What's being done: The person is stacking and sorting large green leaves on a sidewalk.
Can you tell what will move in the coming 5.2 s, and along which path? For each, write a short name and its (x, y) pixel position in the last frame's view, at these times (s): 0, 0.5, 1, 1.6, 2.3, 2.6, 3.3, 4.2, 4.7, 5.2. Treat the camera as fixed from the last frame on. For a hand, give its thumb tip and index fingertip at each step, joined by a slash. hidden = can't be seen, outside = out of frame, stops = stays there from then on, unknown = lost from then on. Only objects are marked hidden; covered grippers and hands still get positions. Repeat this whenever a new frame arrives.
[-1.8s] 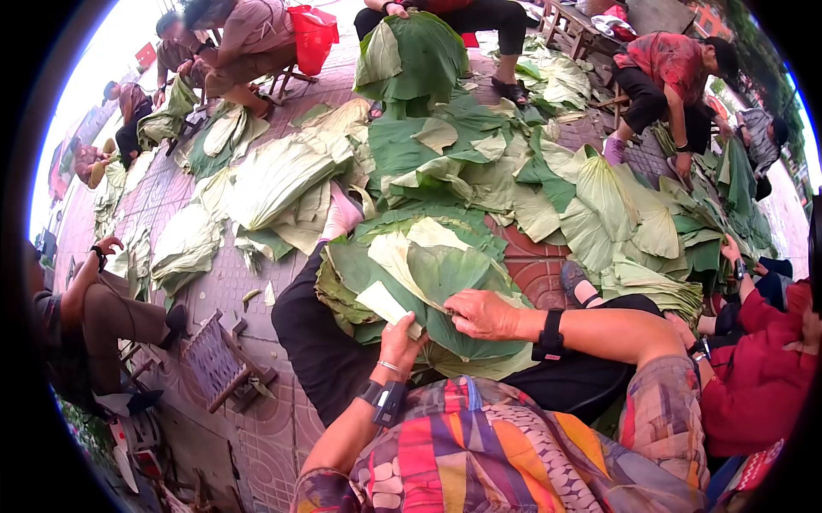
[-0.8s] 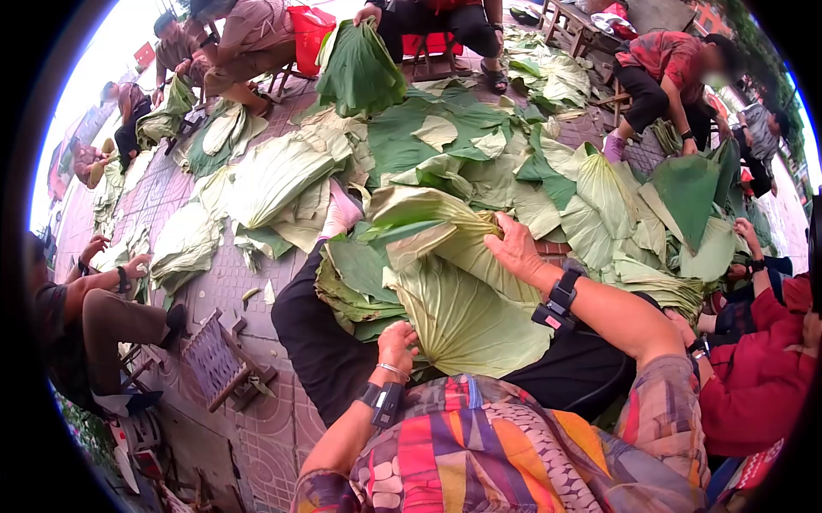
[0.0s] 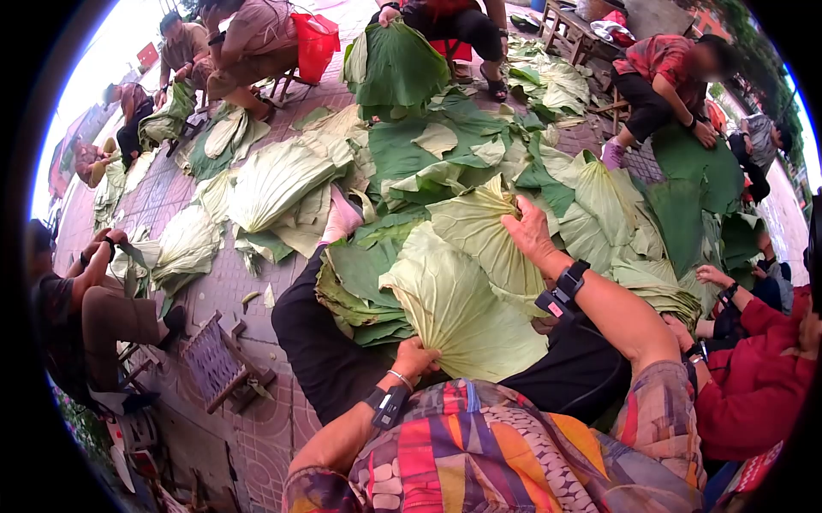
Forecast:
bunch of folded lotus leaves: (488, 233) (491, 224) (491, 236) (503, 294) (513, 205) (535, 196) (525, 202) (506, 238) (462, 253) (476, 248)
pale folded lotus leaf: (456, 308) (455, 292) (491, 292) (508, 304) hidden hidden hidden hidden hidden hidden
pale folded lotus leaf: hidden hidden hidden hidden (474, 286) (461, 283) (421, 285) (437, 266) (459, 312) (496, 318)
left hand: (440, 350)/(437, 345) (417, 293)/(419, 282) (447, 278)/(464, 273) (490, 239)/(499, 229) (433, 263)/(419, 242) (424, 319)/(404, 314) (333, 268)/(322, 251) (422, 251)/(431, 246) (497, 293)/(466, 248) (441, 250)/(465, 253)
right hand: (507, 212)/(513, 206) (515, 199)/(519, 189) (513, 207)/(505, 192) (489, 243)/(474, 231) (552, 172)/(551, 160) (564, 166)/(564, 155) (557, 172)/(557, 166) (514, 209)/(519, 203) (479, 241)/(474, 243) (478, 283)/(470, 267)

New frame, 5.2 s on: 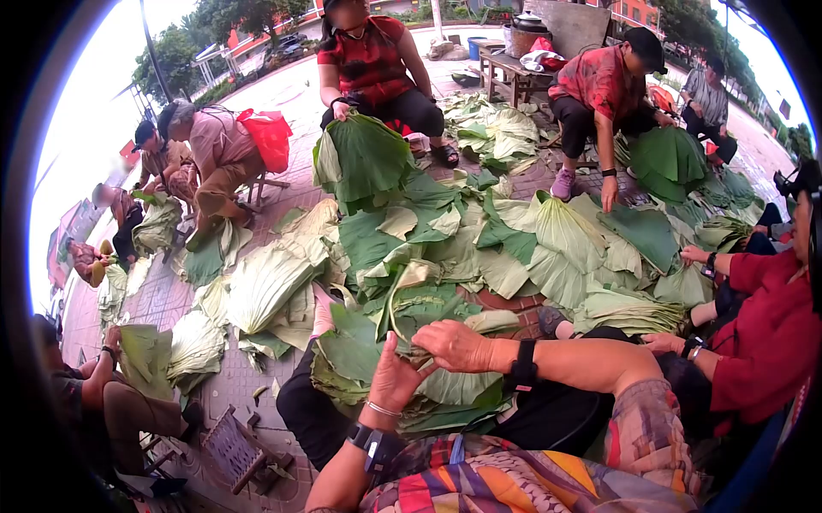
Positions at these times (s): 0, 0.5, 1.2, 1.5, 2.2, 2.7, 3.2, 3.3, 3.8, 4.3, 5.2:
bunch of folded lotus leaves: (430, 321) (417, 334) (358, 290) (384, 343) (391, 338) stops
left hand: (390, 332)/(416, 329) (406, 358)/(410, 354) (353, 333)/(350, 325) (377, 376)/(380, 374) (368, 384)/(365, 380) (286, 378)/(284, 377) (299, 369)/(286, 374) (296, 370)/(283, 376) (286, 366)/(266, 369) (300, 347)/(278, 350) (374, 335)/(363, 322)
right hand: (432, 352)/(421, 340) (427, 373)/(418, 366) (434, 326)/(411, 305) (431, 343)/(412, 330) (411, 346)/(408, 340) (479, 314)/(470, 305) (534, 323)/(533, 311) (531, 320)/(529, 309) (531, 318)/(528, 309) (527, 318)/(524, 308) (401, 359)/(398, 354)

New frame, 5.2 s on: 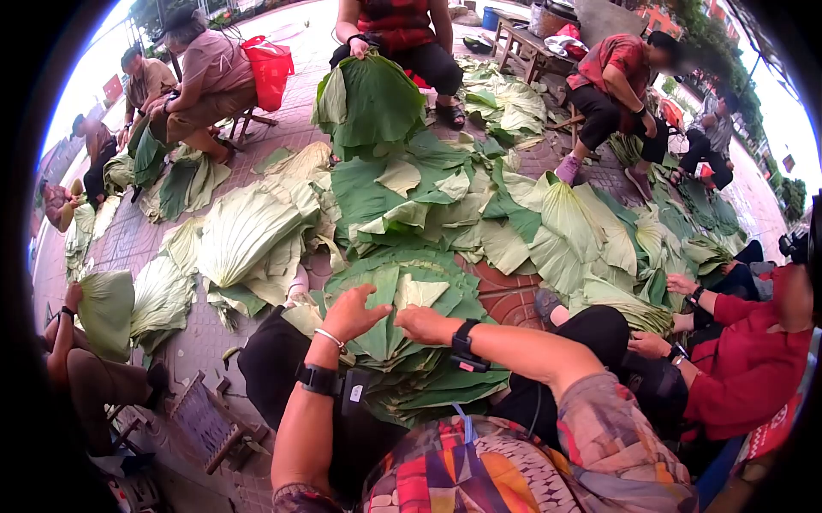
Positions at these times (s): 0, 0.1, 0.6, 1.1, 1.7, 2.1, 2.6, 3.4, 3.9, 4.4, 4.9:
bunch of folded lotus leaves: (392, 301) (392, 301) (386, 301) (384, 307) (377, 311) stops
large torn lotus leaf: (456, 224) (456, 224) (456, 224) (456, 224) (456, 224) (456, 224) (428, 183) (391, 68) (289, 150) (301, 174) (256, 290)
folded green and pale lotus leaf: hidden hidden hidden hidden hidden hidden hidden (453, 156) (361, 263) (377, 336) (365, 366)
left hand: (390, 306)/(372, 288) (385, 305)/(368, 288) (372, 333)/(371, 324) (377, 350)/(376, 344) (411, 332)/(405, 312) (414, 335)/(407, 312) (415, 336)/(407, 315) (415, 296)/(395, 269) (332, 241)/(351, 234) (381, 242)/(403, 236) (339, 258)/(357, 251)
right hand: (406, 332)/(402, 325) (402, 327)/(398, 323) (409, 326)/(407, 324) (419, 312)/(418, 309) (470, 250)/(470, 248) (475, 230)/(477, 237) (473, 173)/(477, 172) (466, 48)/(465, 43) (407, 67)/(377, 63) (382, 92)/(341, 88) (339, 184)/(308, 177)

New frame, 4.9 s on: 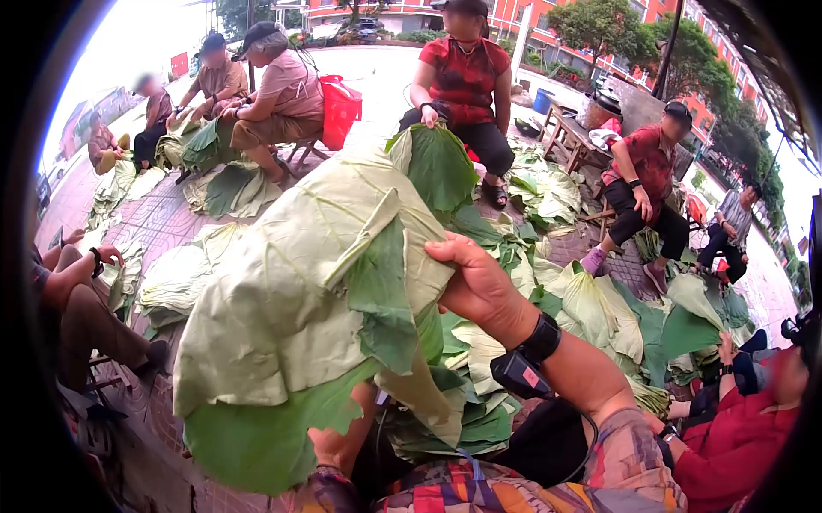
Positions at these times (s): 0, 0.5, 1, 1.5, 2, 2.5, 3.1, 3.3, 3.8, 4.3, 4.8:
large torn lotus leaf: (308, 308) (469, 251) (535, 271) (520, 259) (444, 271) (432, 280) (440, 283) (476, 287) (460, 325) (447, 329) (461, 326)
folded green and pale lotus leaf: (421, 385) (437, 335) (523, 292) (469, 337) (478, 345) (478, 345) (478, 345) (478, 345) (478, 345) hidden hidden
left hand: (386, 302)/(403, 300) (379, 274)/(375, 262) (417, 283)/(420, 272) (435, 371)/(428, 358) (422, 300)/(399, 277) (464, 347)/(452, 310) (354, 297)/(349, 294) (401, 299)/(387, 280) (448, 312)/(441, 293) (432, 376)/(425, 362) (425, 357)/(417, 338)
right hand: (442, 242)/(414, 229) (564, 251)/(562, 249) (576, 259)/(574, 255) (558, 258)/(555, 255) (479, 306)/(471, 293) (466, 348)/(453, 313) (510, 287)/(505, 277) (513, 281)/(511, 274) (482, 297)/(476, 290) (488, 296)/(483, 293) (521, 281)/(514, 276)

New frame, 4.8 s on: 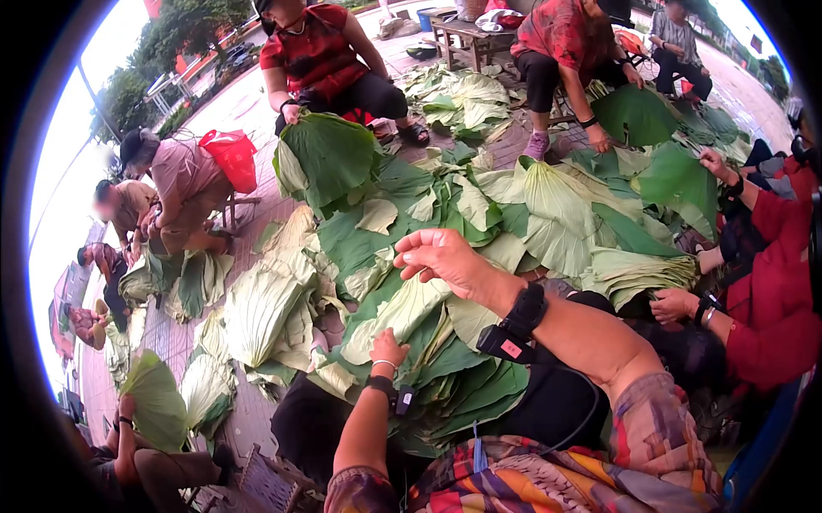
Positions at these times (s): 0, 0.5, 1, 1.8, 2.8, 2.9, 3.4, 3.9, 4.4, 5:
large torn lotus leaf: (398, 314) (421, 289) (445, 359) (437, 349) (412, 300) (371, 309) (376, 347) (375, 340) (368, 337) hidden
small pale fan-shaped lotus leaf: (469, 318) (469, 318) (469, 318) (469, 318) (469, 318) (469, 318) (469, 318) (469, 318) (474, 299) (388, 353)
left hand: (407, 343)/(391, 329) (382, 307)/(382, 305) (404, 306)/(408, 309) (385, 321)/(399, 321) (311, 310)/(318, 302) (273, 306)/(274, 297) (409, 381)/(404, 369) (426, 387)/(412, 375) (427, 392)/(412, 379) (428, 371)/(418, 360)
right hand: (407, 251)/(400, 249) (416, 235)/(412, 229) (422, 325)/(418, 315) (424, 332)/(416, 329) (467, 197)/(469, 167) (466, 198)/(465, 169) (443, 226)/(436, 212) (470, 281)/(476, 276) (486, 282)/(488, 283) (421, 367)/(411, 367)

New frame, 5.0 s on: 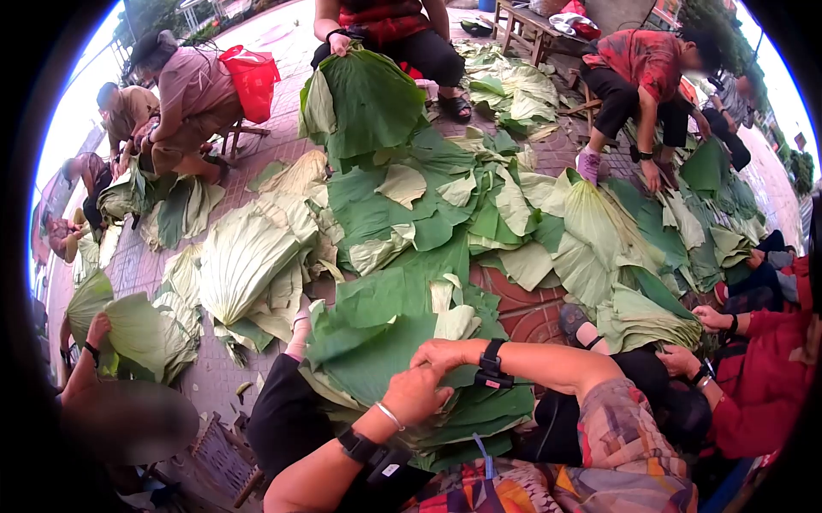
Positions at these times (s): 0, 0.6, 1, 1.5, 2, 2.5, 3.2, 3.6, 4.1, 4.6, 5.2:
small pale fan-shaped lotus leaf: (392, 349) (376, 345) stops
broad green lotus leaf: (417, 276) (402, 278) (419, 217) (463, 214) (472, 394) (492, 416) (460, 209) (481, 269) (483, 280) stops
left hand: (451, 390)/(439, 375) (424, 403)/(415, 375) (426, 402)/(414, 382) (403, 351)/(389, 331) (415, 362)/(414, 350) (459, 384)/(453, 357) (371, 342)/(355, 310) (355, 332)/(345, 315) (350, 331)/(343, 315) (384, 380)/(374, 360) (279, 443)/(255, 430)
right hand: (429, 374)/(417, 370) (454, 255)/(459, 255) (463, 163)/(465, 164) (449, 143)/(468, 150) (452, 449)/(451, 434) (444, 358)/(448, 358) (532, 245)/(529, 231) (508, 307)/(510, 293) (379, 389)/(386, 374) (390, 392)/(392, 379) (383, 388)/(389, 380)

